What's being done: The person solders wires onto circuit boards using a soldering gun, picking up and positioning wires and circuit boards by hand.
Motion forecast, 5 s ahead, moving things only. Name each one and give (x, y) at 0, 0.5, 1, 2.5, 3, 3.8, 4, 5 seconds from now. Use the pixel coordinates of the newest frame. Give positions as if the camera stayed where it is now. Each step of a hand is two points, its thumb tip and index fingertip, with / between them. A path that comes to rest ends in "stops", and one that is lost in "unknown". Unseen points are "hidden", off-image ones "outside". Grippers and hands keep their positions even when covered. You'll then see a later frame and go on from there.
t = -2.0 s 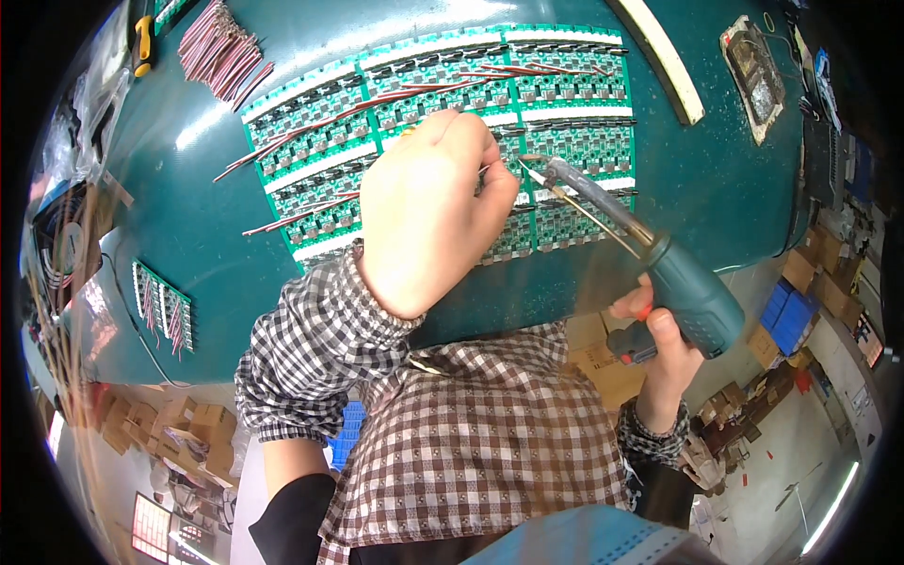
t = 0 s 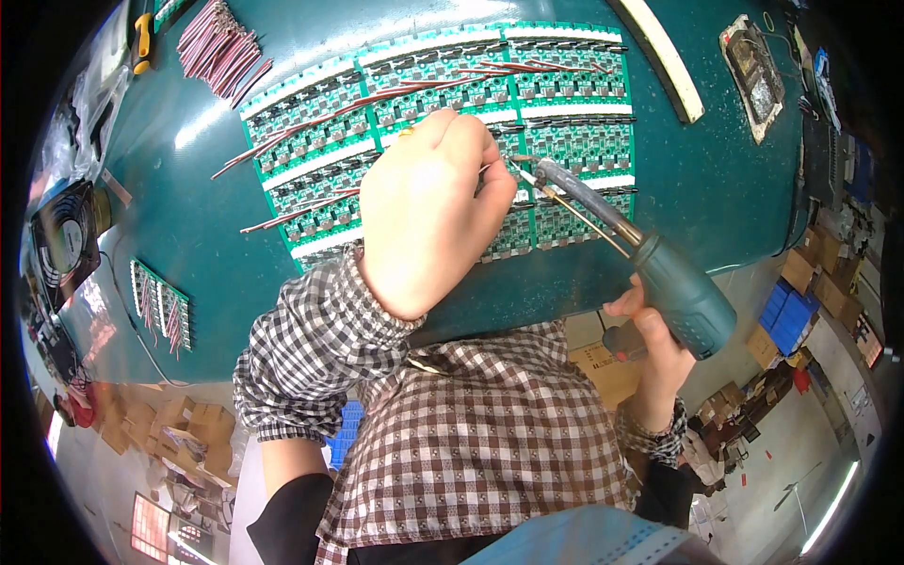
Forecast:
teal soldering gun: (667, 275) (666, 277) (670, 279) (737, 213) (739, 213) (739, 212) (739, 211) (792, 262)
right hand: (638, 312)/(639, 272) (631, 313)/(640, 282) (633, 316)/(641, 285) (753, 235)/(709, 203) (756, 240)/(710, 206) (755, 241)/(712, 207) (755, 241)/(711, 208) (779, 268)/(774, 246)

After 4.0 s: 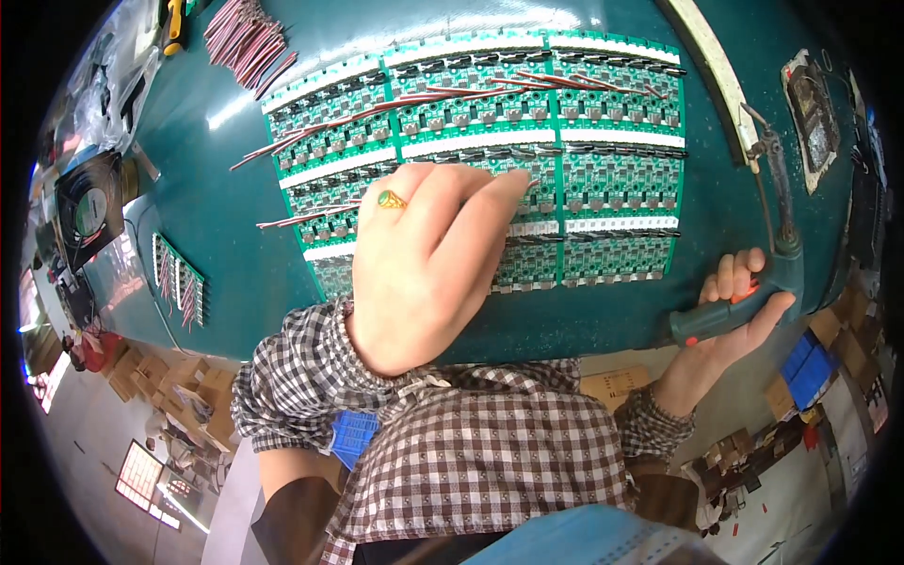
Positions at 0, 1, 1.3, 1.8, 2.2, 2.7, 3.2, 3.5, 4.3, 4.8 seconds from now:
teal soldering gun: (783, 268) (825, 331) (769, 338) (727, 336) (731, 320) (706, 324) (691, 330) (686, 332) (680, 336) (680, 337)
left hand: (493, 221)/(521, 184) (500, 199)/(500, 189) (613, 269)/(618, 233) (617, 212)/(631, 216) (541, 204)/(539, 156) (500, 177)/(502, 171) (513, 177)/(517, 171) stops
right hand: (793, 305)/(754, 261) (812, 336)/(810, 310) (768, 376)/(742, 324) (721, 380)/(689, 323) (730, 358)/(701, 303) (682, 361)/(673, 314) (654, 375)/(663, 314) (639, 378)/(670, 315) (625, 381)/(668, 319) (622, 378)/(664, 319)

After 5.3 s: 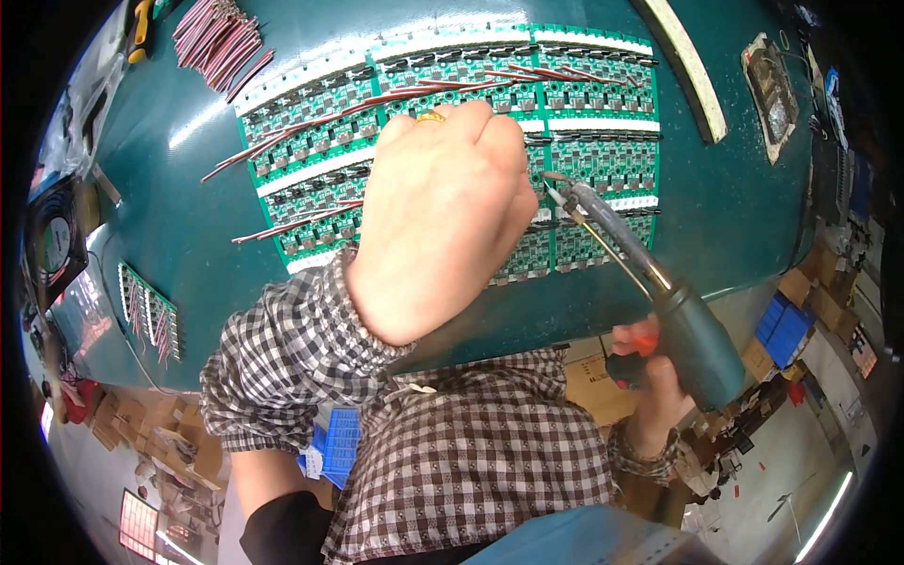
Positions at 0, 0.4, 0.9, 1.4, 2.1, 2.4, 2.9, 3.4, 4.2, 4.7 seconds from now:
right hand: (654, 364)/(652, 309) (652, 358)/(650, 303) (635, 367)/(659, 306) (632, 370)/(655, 313) (664, 350)/(659, 302) (659, 348)/(656, 302) stops

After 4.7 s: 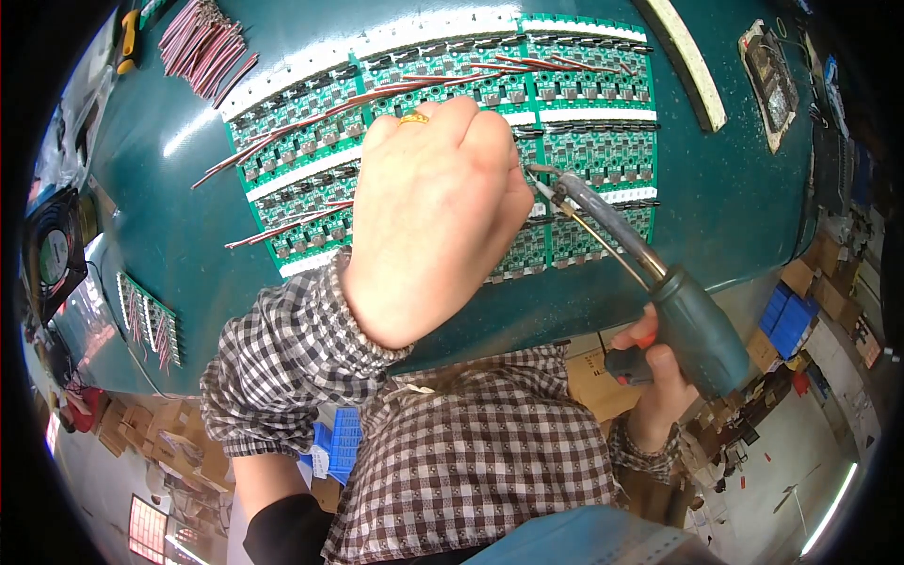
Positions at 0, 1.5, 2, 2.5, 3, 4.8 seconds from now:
teal soldering gun: (684, 302) (683, 312) (712, 289) (749, 248) (746, 248) (788, 312)
right hand: (655, 349)/(655, 301) (643, 362)/(651, 309) (709, 337)/(684, 290) (758, 279)/(719, 249) (756, 281)/(717, 250) (788, 344)/(763, 300)

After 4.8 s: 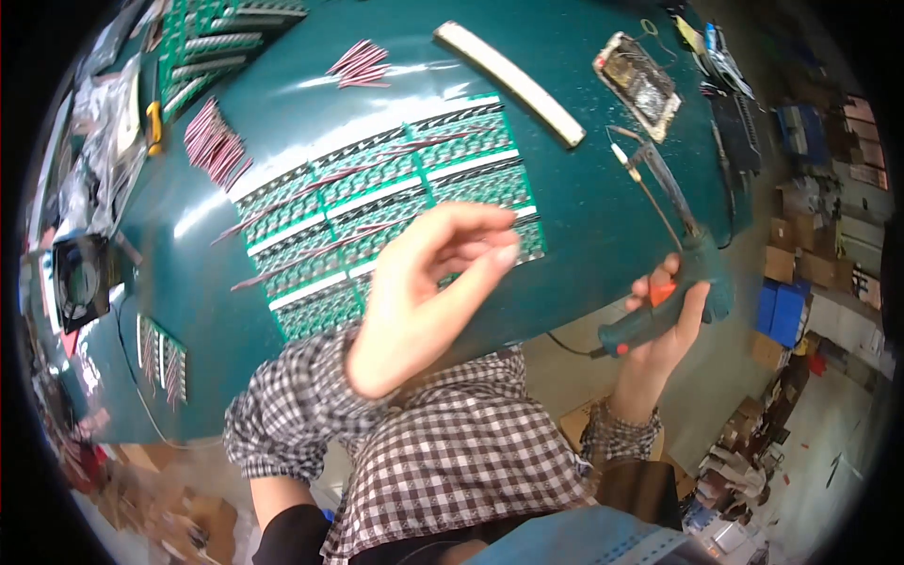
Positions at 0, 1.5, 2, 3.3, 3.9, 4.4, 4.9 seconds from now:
teal soldering gun: (699, 258) (610, 275) (591, 271) (576, 274) (575, 274) (584, 278) (585, 275)
left hand: (503, 260)/(504, 220) (405, 223)/(401, 215) (407, 222)/(404, 217) unknown
right hand: (710, 286)/(670, 259) (602, 307)/(589, 282) (581, 302)/(570, 285) (557, 310)/(561, 286) (556, 309)/(558, 287) (562, 315)/(566, 288) (567, 313)/(565, 290)

